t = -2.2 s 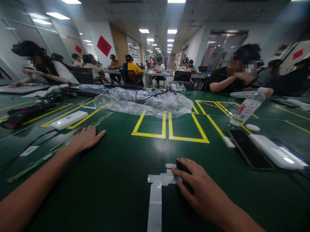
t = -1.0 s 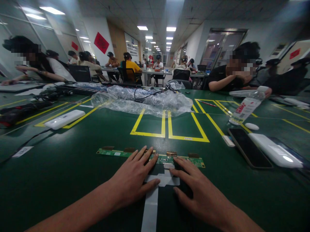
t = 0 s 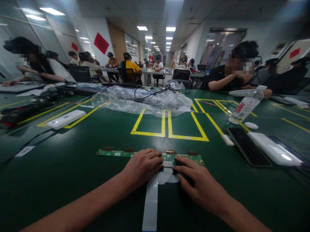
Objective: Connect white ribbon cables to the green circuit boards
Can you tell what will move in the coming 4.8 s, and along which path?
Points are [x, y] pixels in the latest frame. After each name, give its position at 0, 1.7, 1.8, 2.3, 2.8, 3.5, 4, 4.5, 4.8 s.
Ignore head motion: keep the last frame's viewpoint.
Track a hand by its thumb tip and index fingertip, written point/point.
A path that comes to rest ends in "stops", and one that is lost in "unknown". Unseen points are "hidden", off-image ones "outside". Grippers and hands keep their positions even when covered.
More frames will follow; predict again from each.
long green circuit board: [150, 157] hidden [69, 137] [70, 135] [70, 135] [95, 135] [150, 158] stops
white ribbon cable with blue tip: [154, 184] hidden [99, 134] [121, 154] [158, 188] stops
right hand: [179, 177]/[169, 166] [183, 173]/[174, 166] [183, 174]/[174, 167] [182, 175]/[173, 168] [181, 176]/[171, 165] [179, 183]/[170, 167] [179, 186]/[170, 167] [179, 188]/[169, 168] [178, 189]/[169, 167]

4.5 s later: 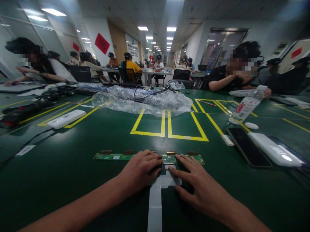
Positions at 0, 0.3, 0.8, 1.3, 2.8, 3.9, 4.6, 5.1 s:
long green circuit board: [148, 159] [148, 158] [148, 158] [148, 158] [66, 137] [92, 134] [146, 155] [147, 156]
white ribbon cable with blue tip: [156, 189] [155, 188] [156, 186] [156, 186] [116, 141] [155, 188] stops
left hand: [159, 169]/[165, 163] [162, 169]/[165, 164] [163, 166]/[163, 164] [163, 166]/[163, 164] [117, 137]/[108, 127] [123, 137]/[115, 130] [159, 177]/[165, 161] [160, 166]/[162, 161]
right hand: [178, 188]/[169, 168] [177, 188]/[168, 167] [180, 176]/[171, 167] [179, 176]/[171, 166] [181, 176]/[172, 165] [178, 186]/[169, 169] [177, 187]/[168, 167] [176, 183]/[168, 163]

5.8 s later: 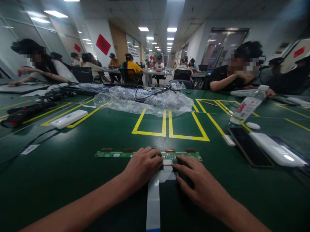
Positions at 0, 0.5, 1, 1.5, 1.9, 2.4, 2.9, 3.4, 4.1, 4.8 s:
long green circuit board: [148, 155] [147, 156] [148, 156] [148, 155] [148, 156] [140, 151] [73, 138] [68, 138] [100, 145] [148, 155]
white ribbon cable with blue tip: [155, 184] [155, 184] [156, 183] [154, 183] [154, 183] [154, 175] [103, 132] [112, 136] [156, 182] [154, 186]
left hand: [162, 163]/[162, 162] [162, 163]/[162, 162] [163, 163]/[162, 162] [163, 163]/[162, 162] [162, 163]/[161, 164] [157, 165]/[159, 151] [102, 128]/[97, 128] [114, 132]/[103, 125] unknown
right hand: [178, 178]/[171, 163] [178, 177]/[171, 162] [179, 179]/[170, 164] [178, 180]/[170, 164] [177, 180]/[170, 164] [181, 173]/[174, 157] [182, 173]/[175, 160] [181, 175]/[173, 162] [178, 184]/[172, 164] [177, 190]/[169, 168]

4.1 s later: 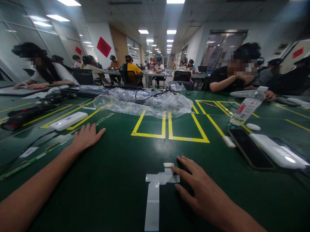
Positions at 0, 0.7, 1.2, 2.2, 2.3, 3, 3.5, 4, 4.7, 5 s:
long green circuit board: [99, 147] [147, 158] [146, 159] [140, 156] [131, 151] [65, 145] [68, 142] [98, 148] [146, 158] [147, 158]
white ribbon cable with blue tip: [155, 185] [153, 189] [153, 189] [153, 182] [148, 173] [103, 135] [152, 186] [155, 188] [153, 191] [153, 190]
right hand: [178, 187]/[171, 166] [176, 194]/[168, 170] [177, 192]/[168, 170] [180, 178]/[172, 161] [181, 177]/[173, 161] [182, 179]/[173, 166] [180, 182]/[171, 167] [178, 185]/[171, 167] [177, 189]/[168, 168] [177, 189]/[168, 167]

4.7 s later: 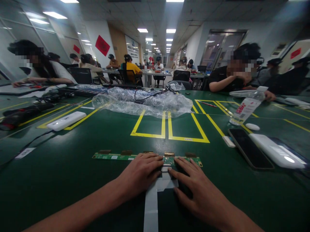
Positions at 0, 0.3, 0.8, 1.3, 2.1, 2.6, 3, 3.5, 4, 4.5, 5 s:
long green circuit board: [147, 159] [147, 159] [147, 159] [147, 160] [147, 159] [147, 159] [147, 160] [147, 159] [147, 160] [117, 148] [62, 142]
white ribbon cable with blue tip: [153, 192] [153, 191] [152, 190] [151, 188] [151, 187] [150, 188] [152, 189] [152, 188] [152, 187] [139, 158] [95, 133]
left hand: [160, 172]/[167, 164] [161, 168]/[166, 164] [162, 167]/[165, 166] [161, 168]/[164, 168] [161, 168]/[166, 167] [159, 169]/[166, 164] [159, 169]/[166, 166] [161, 167]/[165, 166] [161, 168]/[165, 166] [141, 150]/[140, 139] [96, 129]/[90, 129]
right hand: [177, 190]/[168, 168] [177, 190]/[168, 168] [177, 186]/[169, 168] [178, 187]/[169, 170] [179, 187]/[169, 169] [180, 190]/[169, 171] [178, 190]/[169, 168] [178, 191]/[169, 168] [179, 188]/[169, 168] [182, 180]/[173, 160] [182, 180]/[174, 163]

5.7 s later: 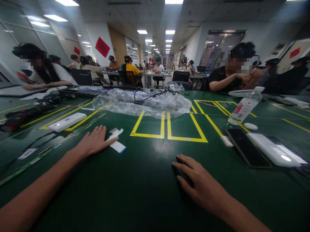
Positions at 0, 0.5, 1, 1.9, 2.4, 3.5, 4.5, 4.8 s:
long green circuit board: [62, 143] [62, 143] [64, 142] [147, 158] [147, 158] [147, 158] stops
white ribbon cable with blue tip: [114, 140] [152, 184] [149, 181] [149, 186] stops
left hand: [117, 138]/[106, 128] [154, 168]/[152, 145] [103, 128]/[93, 127] [158, 168]/[164, 165] [157, 169]/[163, 166] [160, 166]/[162, 167] stops
right hand: [180, 179]/[172, 163] [176, 185]/[168, 165] [175, 185]/[169, 164] [176, 189]/[167, 168] [176, 189]/[166, 170] [176, 188]/[168, 168] stops

